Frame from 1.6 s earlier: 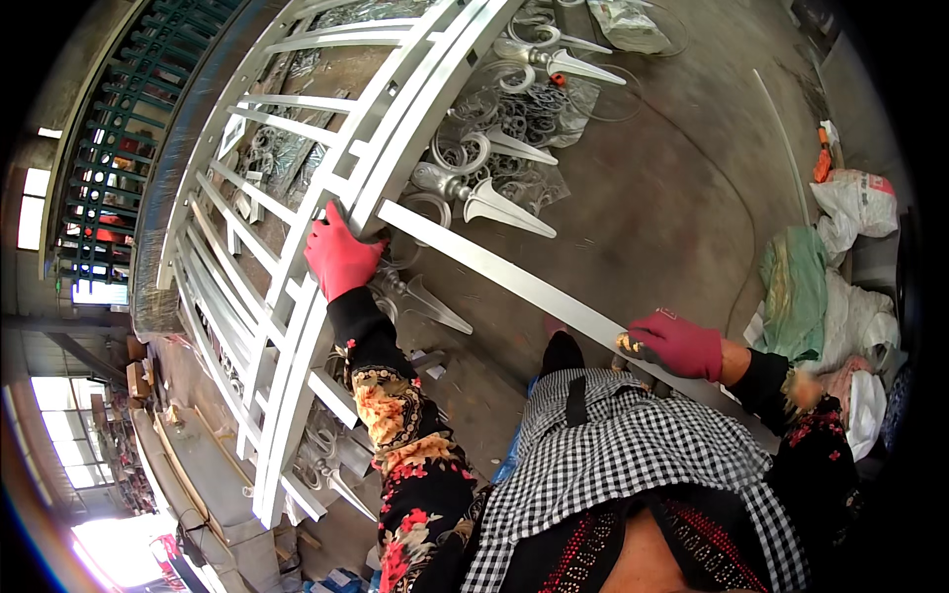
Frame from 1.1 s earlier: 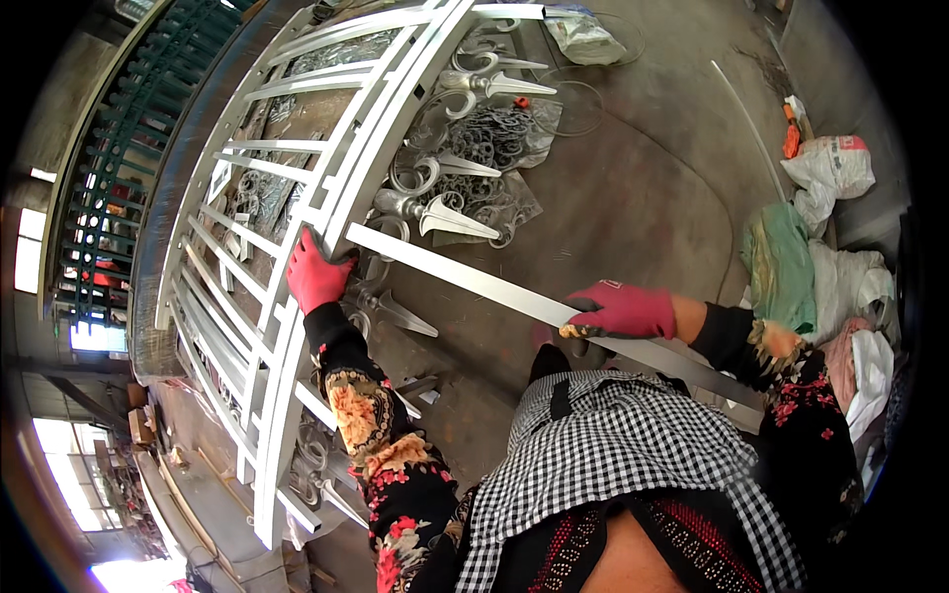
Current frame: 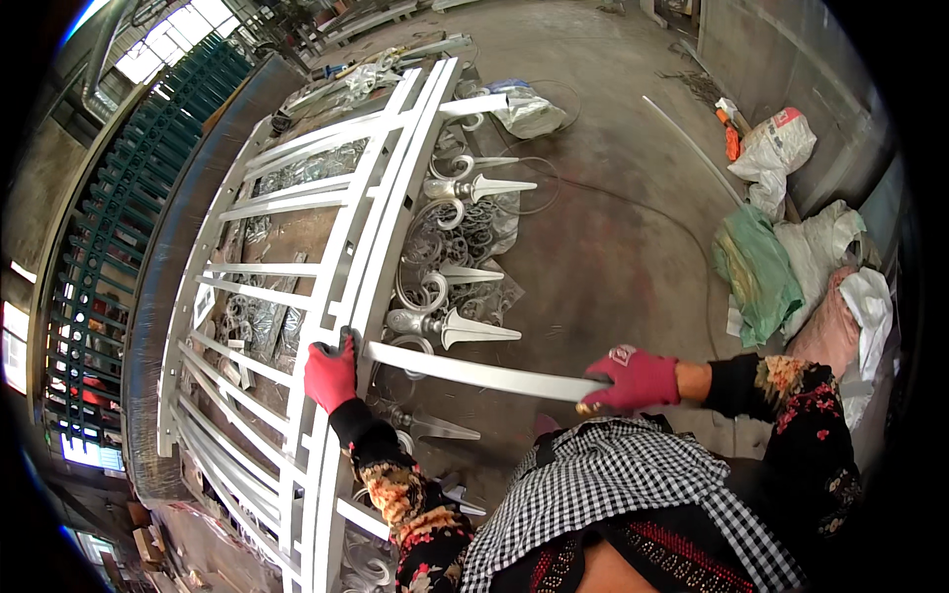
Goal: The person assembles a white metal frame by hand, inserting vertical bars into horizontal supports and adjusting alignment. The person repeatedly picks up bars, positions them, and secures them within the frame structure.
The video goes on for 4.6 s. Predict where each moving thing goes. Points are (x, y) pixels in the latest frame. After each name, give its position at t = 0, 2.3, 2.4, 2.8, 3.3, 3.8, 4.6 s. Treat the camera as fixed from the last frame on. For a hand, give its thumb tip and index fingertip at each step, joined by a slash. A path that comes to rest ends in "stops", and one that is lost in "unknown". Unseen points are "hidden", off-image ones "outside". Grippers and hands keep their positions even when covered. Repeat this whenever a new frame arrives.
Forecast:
white square metal bar: (474, 375) (446, 376) (444, 378) (463, 376) (460, 382) (477, 377) (459, 370)
white metal fence frame: (289, 304) (292, 405) (294, 402) (294, 380) (294, 379) (301, 367) (296, 377)
left hand: (351, 338)/(325, 353) (334, 383)/(336, 404) (333, 383)/(335, 405) (333, 382)/(333, 398) (330, 384)/(330, 399) (331, 376)/(328, 390) (326, 385)/(324, 397)
right hand: (583, 408)/(592, 387) (608, 408)/(601, 408) (603, 408)/(598, 407) (591, 399)/(597, 408) (549, 400)/(553, 409) (512, 385)/(510, 394) (518, 372)/(523, 380)

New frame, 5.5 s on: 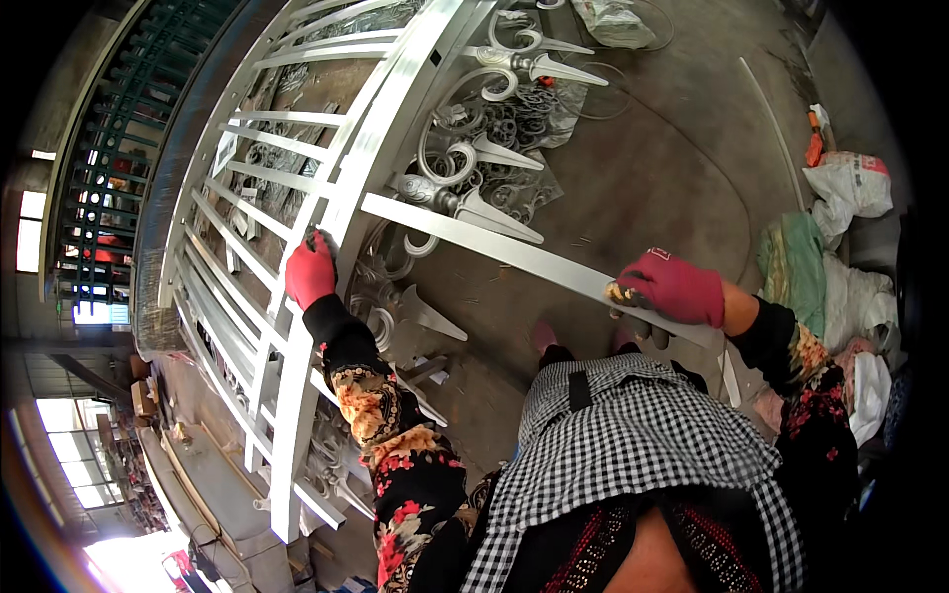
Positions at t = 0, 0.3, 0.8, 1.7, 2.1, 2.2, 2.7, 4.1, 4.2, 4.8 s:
white square metal bar: (460, 233) (456, 235) (440, 237) (352, 195) (317, 198) (322, 190) (288, 165) hidden hidden hidden
white metal fence frame: (289, 222) (283, 218) (283, 219) (297, 208) (274, 219) (281, 217) (284, 200) hidden hidden hidden
left hand: (319, 232)/(315, 247) (315, 230)/(311, 246) (323, 218)/(320, 233) (329, 212)/(326, 227) (329, 205)/(325, 221) (325, 214)/(322, 229) (321, 216)/(319, 230) unknown
right hand: (618, 290)/(616, 303) (619, 315)/(619, 317) (633, 364)/(630, 359) (438, 229)/(469, 247) (471, 268)/(489, 237) (467, 270)/(482, 247) (379, 236)/(387, 220) (798, 224)/(795, 222) (800, 216)/(797, 224) (787, 180)/(790, 188)

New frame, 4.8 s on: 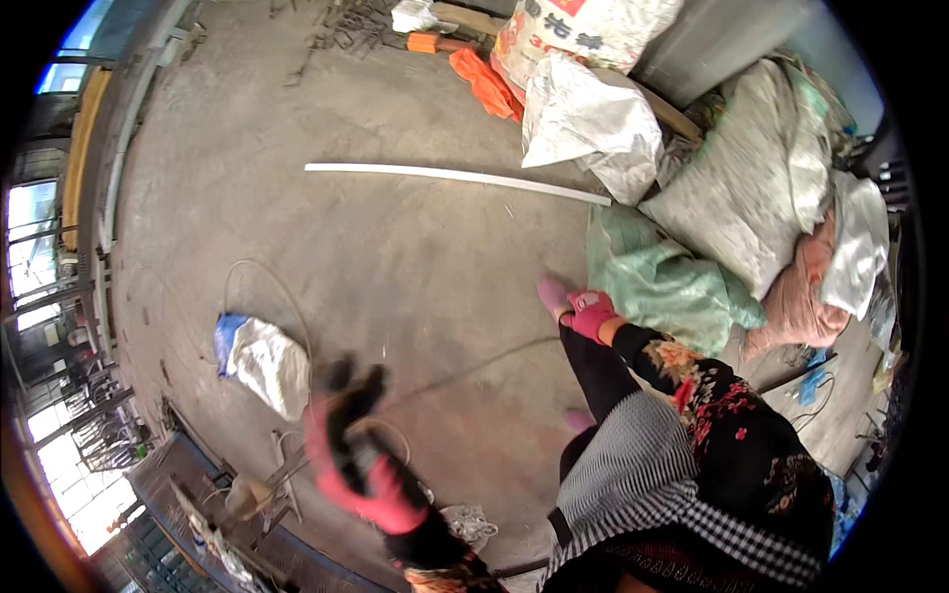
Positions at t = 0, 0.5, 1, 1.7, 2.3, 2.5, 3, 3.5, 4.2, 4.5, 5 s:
white square metal bar: (460, 175) (439, 156) (426, 164) (273, 337) outside outside outside outside outside outside outside
left hand: (360, 452)/(340, 401) (563, 391)/(556, 385) (534, 365)/(531, 357) (419, 361)/(438, 337) outside outside outside outside stops
right hand: (563, 319)/(574, 298) (556, 197)/(557, 186) (550, 208)/(549, 182) (553, 336)/(545, 302) outside/(447, 590) outside outside outside outside stops

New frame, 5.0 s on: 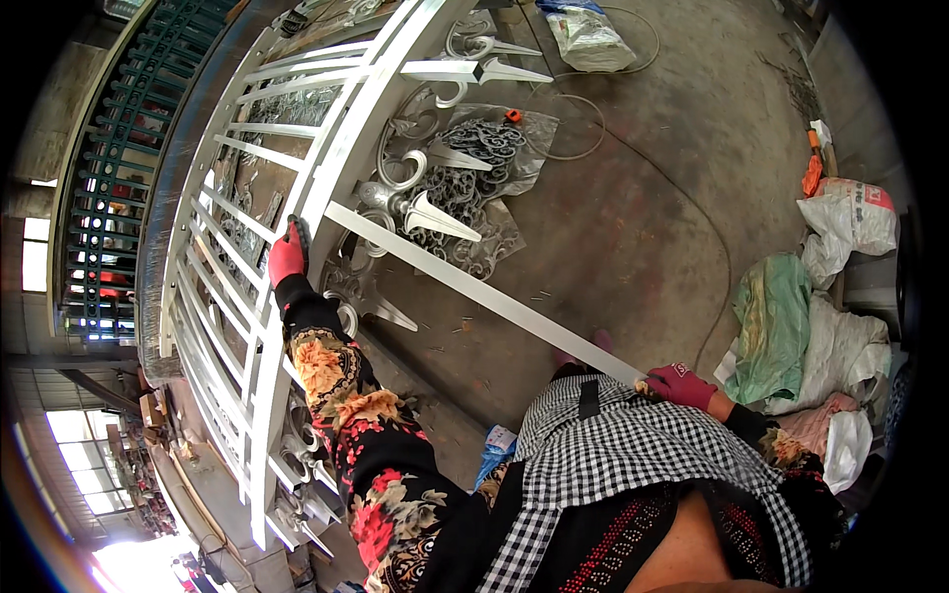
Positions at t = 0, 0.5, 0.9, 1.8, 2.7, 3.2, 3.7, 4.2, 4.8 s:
white square metal bar: (477, 291) (477, 290) (539, 299) (495, 261) (456, 245) (433, 232) (425, 236) (424, 226) (383, 229)
left hand: (293, 220)/(293, 235) (298, 217)/(297, 234) (301, 214)/(300, 236) (314, 217)/(316, 241) (316, 216)/(319, 236) (320, 216)/(324, 233) (314, 218)/(317, 236) (317, 207)/(318, 223) (312, 217)/(314, 235)
right hand: (646, 387)/(644, 385) (642, 389)/(640, 383) (696, 391)/(693, 386) (709, 367)/(699, 339) (653, 319)/(650, 333) (528, 273)/(528, 278) (671, 364)/(661, 345) (528, 286)/(518, 259) (592, 327)/(606, 319)

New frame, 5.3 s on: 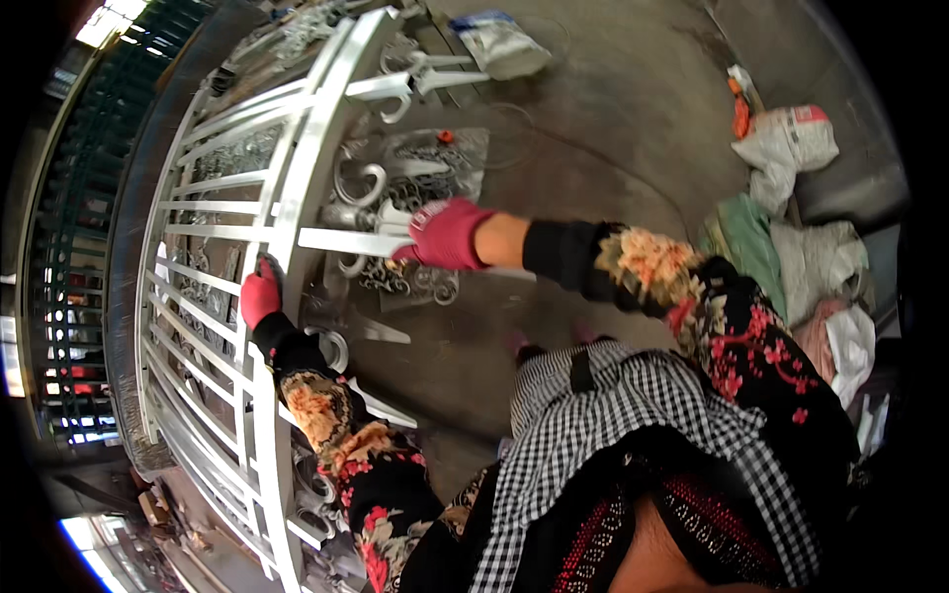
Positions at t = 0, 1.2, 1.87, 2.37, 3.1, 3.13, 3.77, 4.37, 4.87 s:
white square metal bar: (319, 239) (239, 241) (192, 292) stops
white metal fence frame: (237, 282) (234, 298) (218, 390) (229, 406) (213, 403) (209, 401) (216, 418) (219, 398) (214, 301)
left hand: (264, 253)/(264, 274) (274, 253)/(277, 272) (347, 322)/(322, 320) (313, 516)/(314, 493) (285, 487)/(286, 464) (282, 485)/(283, 459) (275, 481)/(280, 459) (305, 467)/(309, 467) (309, 460)/(282, 471)
right hand: (404, 265)/(434, 240) (328, 264)/(314, 225) (249, 384)/(253, 355) (277, 424)/(281, 374) (250, 452)/(244, 407) (248, 458)/(241, 414) (255, 452)/(250, 408) (275, 450)/(265, 417) (251, 471)/(229, 435)

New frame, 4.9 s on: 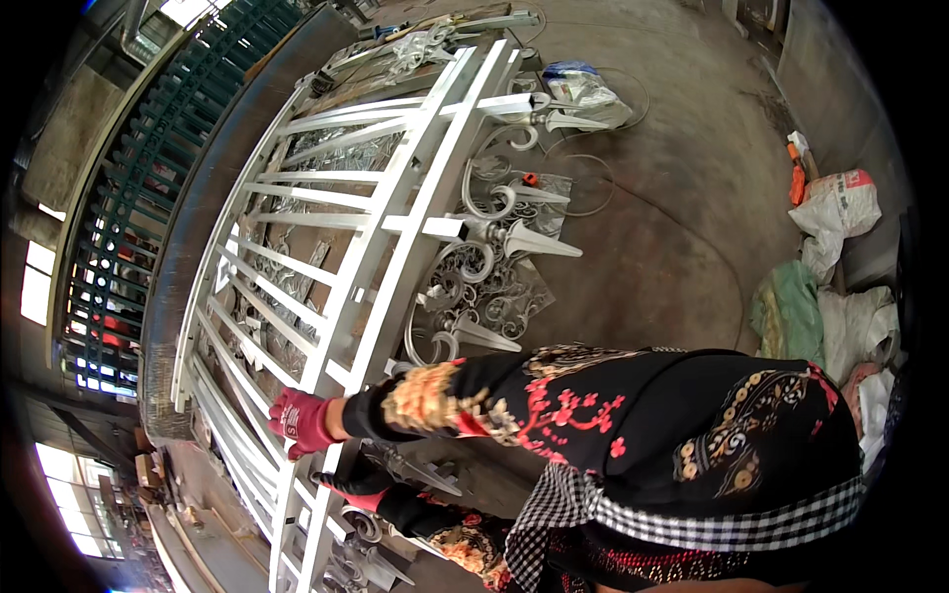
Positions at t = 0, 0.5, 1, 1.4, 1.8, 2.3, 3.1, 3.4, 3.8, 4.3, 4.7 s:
white metal fence frame: (304, 304) (473, 131) (338, 197) (299, 181) stops
left hand: (348, 462)/(319, 466) (377, 452)/(356, 460) (462, 60)/(444, 73) (461, 90)/(441, 103) (438, 98)/(431, 111) outside outside outside (545, 41)/(545, 46) (445, 21)/(439, 26) (445, 35)/(445, 37)
right hand: (291, 458)/(279, 423) (683, 224)/(663, 211) (680, 131)/(671, 125) (671, 98)/(672, 106) (643, 57)/(642, 63) outside outside outside outside outside/(451, 1) (407, 11)/(405, 17)

